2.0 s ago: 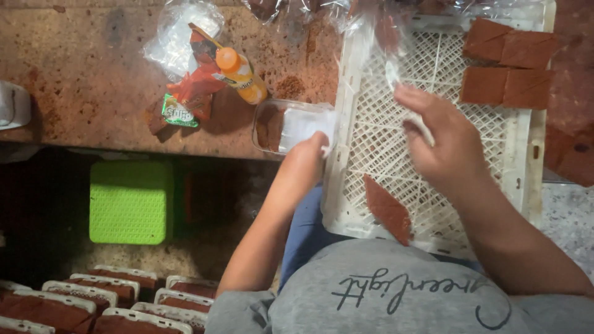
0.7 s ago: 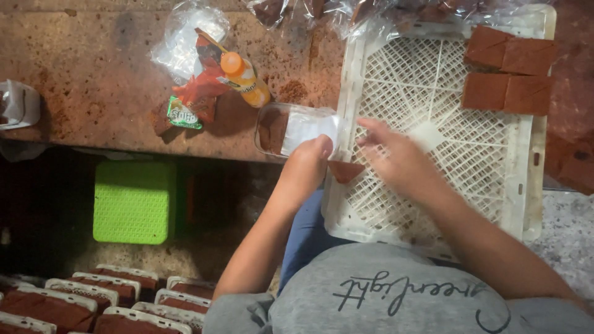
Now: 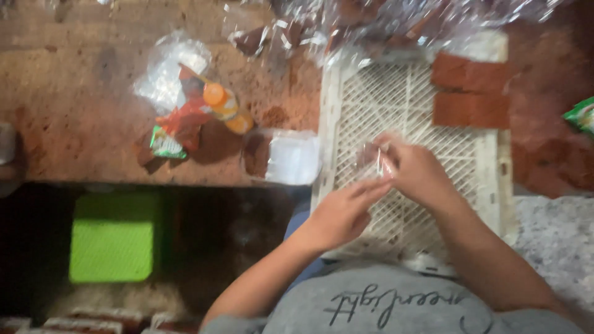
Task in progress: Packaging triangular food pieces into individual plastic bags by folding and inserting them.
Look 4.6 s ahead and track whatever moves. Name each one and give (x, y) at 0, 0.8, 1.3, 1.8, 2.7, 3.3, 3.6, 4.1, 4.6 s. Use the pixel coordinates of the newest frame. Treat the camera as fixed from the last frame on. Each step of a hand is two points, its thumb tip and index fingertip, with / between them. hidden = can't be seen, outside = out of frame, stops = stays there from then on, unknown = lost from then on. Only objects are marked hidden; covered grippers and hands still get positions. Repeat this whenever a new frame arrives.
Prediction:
brown triangular food piece: hidden hidden (416, 130) (346, 159) hidden hidden hidden hidden hidden
brown triangular food piece: hidden hidden (372, 140) (372, 140) (361, 133) hidden hidden hidden hidden
brown triangular food piece: hidden hidden (404, 154) (404, 154) (404, 154) (404, 154) (398, 153) (336, 153) (341, 153)
left hand: (363, 206)/(383, 183) (355, 223)/(362, 214) (315, 168)/(312, 166) (339, 169)/(352, 137) (315, 169)/(321, 157) (315, 166)/(315, 165) (306, 163)/(308, 158) (321, 161)/(328, 130) (309, 159)/(311, 124)
right hand: (382, 170)/(378, 160) (379, 138)/(388, 115) (432, 137)/(442, 123) (378, 182)/(361, 165) (367, 152)/(361, 127) (418, 126)/(405, 117) (395, 161)/(404, 141) (356, 170)/(337, 150) (378, 146)/(376, 137)

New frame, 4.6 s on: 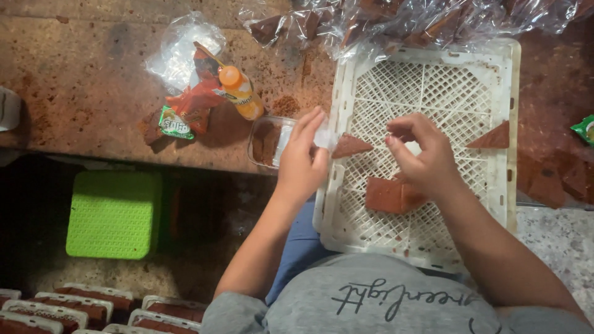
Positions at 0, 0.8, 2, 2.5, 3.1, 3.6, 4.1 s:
brown triangular food piece: hidden hidden hidden (392, 173) (371, 165) (390, 148) (368, 148)
brown triangular food piece: hidden hidden hidden hidden (357, 137) (357, 150) (357, 150)
left hand: (319, 150)/(324, 114) (355, 177)/(368, 142) (377, 191)/(394, 175) (314, 156)/(317, 154) (337, 165)/(342, 159) (333, 169)/(346, 152) (373, 204)/(394, 179)
right hand: (388, 141)/(387, 132) (362, 156)/(363, 144) (403, 167)/(386, 151) (389, 198)/(384, 171) (370, 186)/(370, 147) (399, 160)/(404, 138) (378, 170)/(380, 144)

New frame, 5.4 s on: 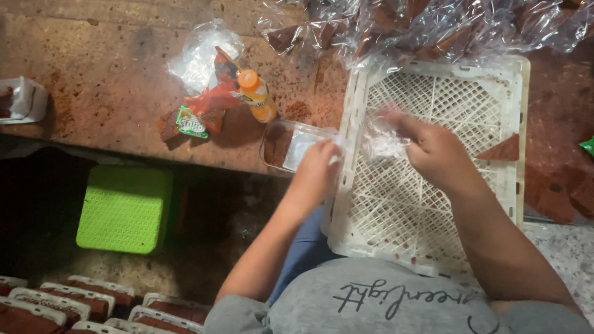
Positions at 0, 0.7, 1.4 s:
left hand: (337, 172)/(343, 158) (347, 164)/(357, 137) (329, 163)/(324, 172)
right hand: (398, 156)/(381, 143) (367, 165)/(365, 148) (501, 118)/(521, 134)

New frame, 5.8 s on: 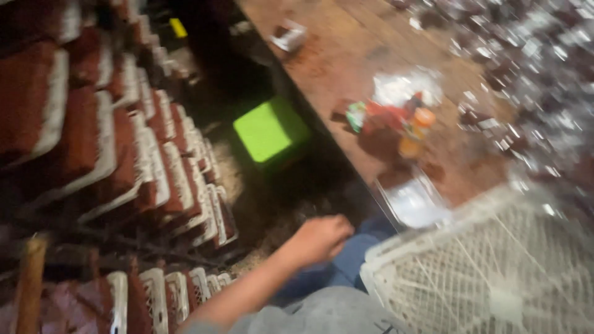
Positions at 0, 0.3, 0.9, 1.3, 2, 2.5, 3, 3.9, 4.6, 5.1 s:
white tray of cut brown slabs: (65, 306) (65, 306) outside outside (167, 310) (177, 295) (220, 232) (249, 37) hidden hidden
white tray of cut brown slabs: hidden hidden hidden hidden outside outside outside outside (146, 328) (184, 323)
left hand: (342, 241)/(348, 233) (233, 297)/(232, 302) outside (234, 252)/(219, 263) outside outside (106, 267)/(121, 273) unknown

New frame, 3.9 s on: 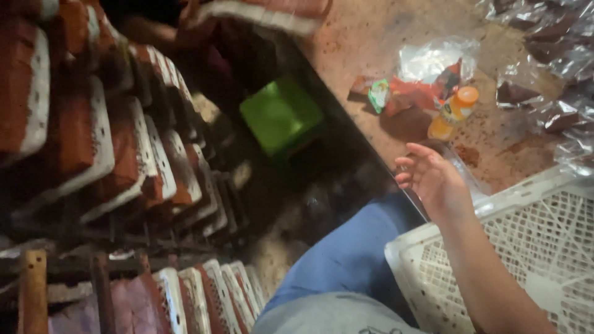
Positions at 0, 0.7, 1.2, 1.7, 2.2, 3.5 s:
white tray of cut brown slabs: (116, 306) outside outside (221, 313) (225, 287) hidden
right hand: (433, 156)/(410, 143) (382, 215)/(364, 203) (288, 319)/(269, 292) (322, 275)/(304, 262) (330, 269)/(309, 250) (483, 183)/(451, 176)

